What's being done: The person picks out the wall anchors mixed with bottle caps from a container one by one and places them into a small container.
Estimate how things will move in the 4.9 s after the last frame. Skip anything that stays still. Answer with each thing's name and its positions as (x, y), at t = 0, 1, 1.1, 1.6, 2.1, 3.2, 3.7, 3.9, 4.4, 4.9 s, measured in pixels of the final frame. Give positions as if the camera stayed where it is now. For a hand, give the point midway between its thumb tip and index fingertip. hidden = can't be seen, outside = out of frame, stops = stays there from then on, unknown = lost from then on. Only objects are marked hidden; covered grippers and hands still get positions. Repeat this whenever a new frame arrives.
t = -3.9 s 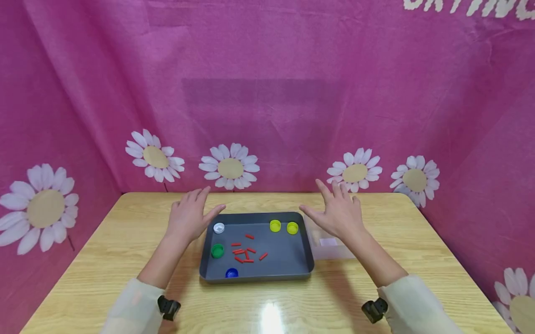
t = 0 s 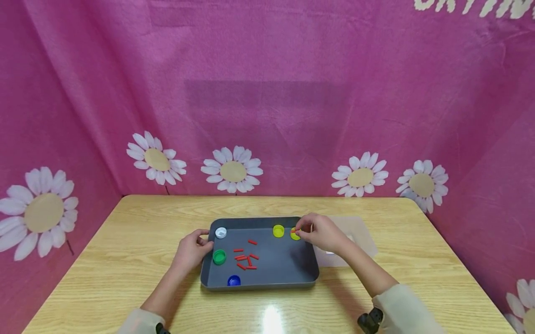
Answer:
red wall anchor: (295, 230) (320, 228) (320, 229) (321, 230) (320, 237) stops
right hand: (298, 231) (322, 227) (322, 227) (324, 228) (325, 226) (305, 224) (284, 227) (275, 230) (264, 236) (257, 239)

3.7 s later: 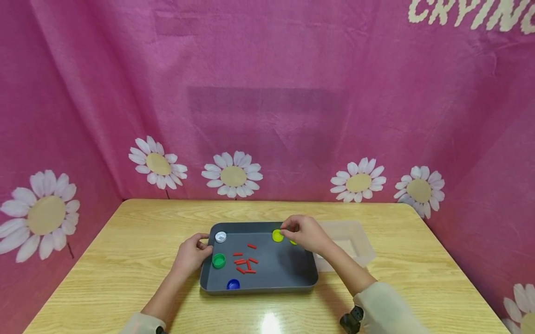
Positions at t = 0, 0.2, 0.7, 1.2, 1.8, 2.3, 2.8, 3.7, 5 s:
red wall anchor: (252, 247) (252, 247) (252, 247) (252, 247) (251, 246) (253, 246) (261, 240) (281, 234) (319, 231)
right hand: (284, 230) (275, 234) (264, 239) (257, 243) (256, 244) (259, 242) (266, 238) (286, 232) (323, 230)

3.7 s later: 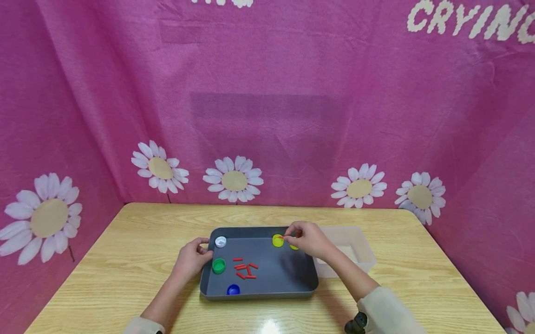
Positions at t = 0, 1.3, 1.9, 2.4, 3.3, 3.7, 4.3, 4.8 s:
red wall anchor: (282, 238) (320, 236) (323, 242) (324, 243) (326, 248) stops
right hand: (287, 237) (324, 235) (326, 240) (327, 241) (329, 240) (329, 237) (318, 236) (301, 236)

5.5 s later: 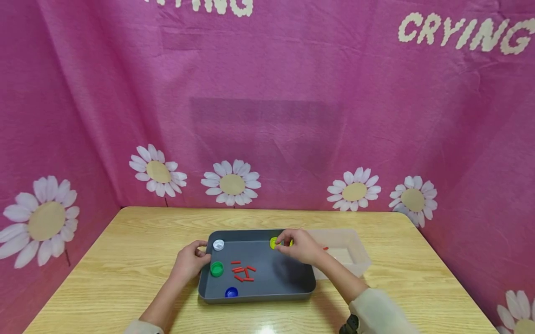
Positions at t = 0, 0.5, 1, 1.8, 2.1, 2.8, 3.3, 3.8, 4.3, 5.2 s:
red wall anchor: (251, 269) (251, 269) (251, 267) (260, 262) (268, 255) (294, 243) (315, 242) (325, 247) (327, 248) (325, 254)
right hand: (278, 244) (260, 258) (254, 265) (264, 259) (272, 254) (297, 242) (317, 240) (328, 244) (329, 245) (325, 239)

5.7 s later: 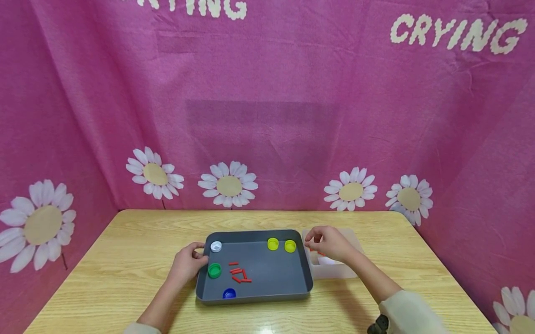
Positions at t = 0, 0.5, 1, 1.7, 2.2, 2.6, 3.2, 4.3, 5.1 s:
red wall anchor: (247, 281) (247, 281) (247, 281) (247, 281) (246, 281) (246, 281) (251, 276) (276, 257) (298, 248)
right hand: (308, 241) (293, 244) (281, 247) (256, 268) (252, 276) (253, 278) (257, 273) (282, 255) (301, 247)

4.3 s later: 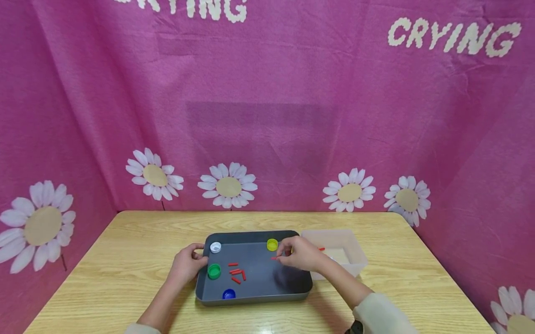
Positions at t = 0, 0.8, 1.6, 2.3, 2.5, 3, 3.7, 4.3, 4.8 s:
red wall anchor: (276, 258) (297, 249) (315, 247) (318, 249) (321, 250) (322, 260) (322, 260) (322, 260) hidden
right hand: (281, 256) (300, 247) (319, 246) (321, 247) (323, 247) (324, 246) (315, 243) (305, 244) (292, 247)

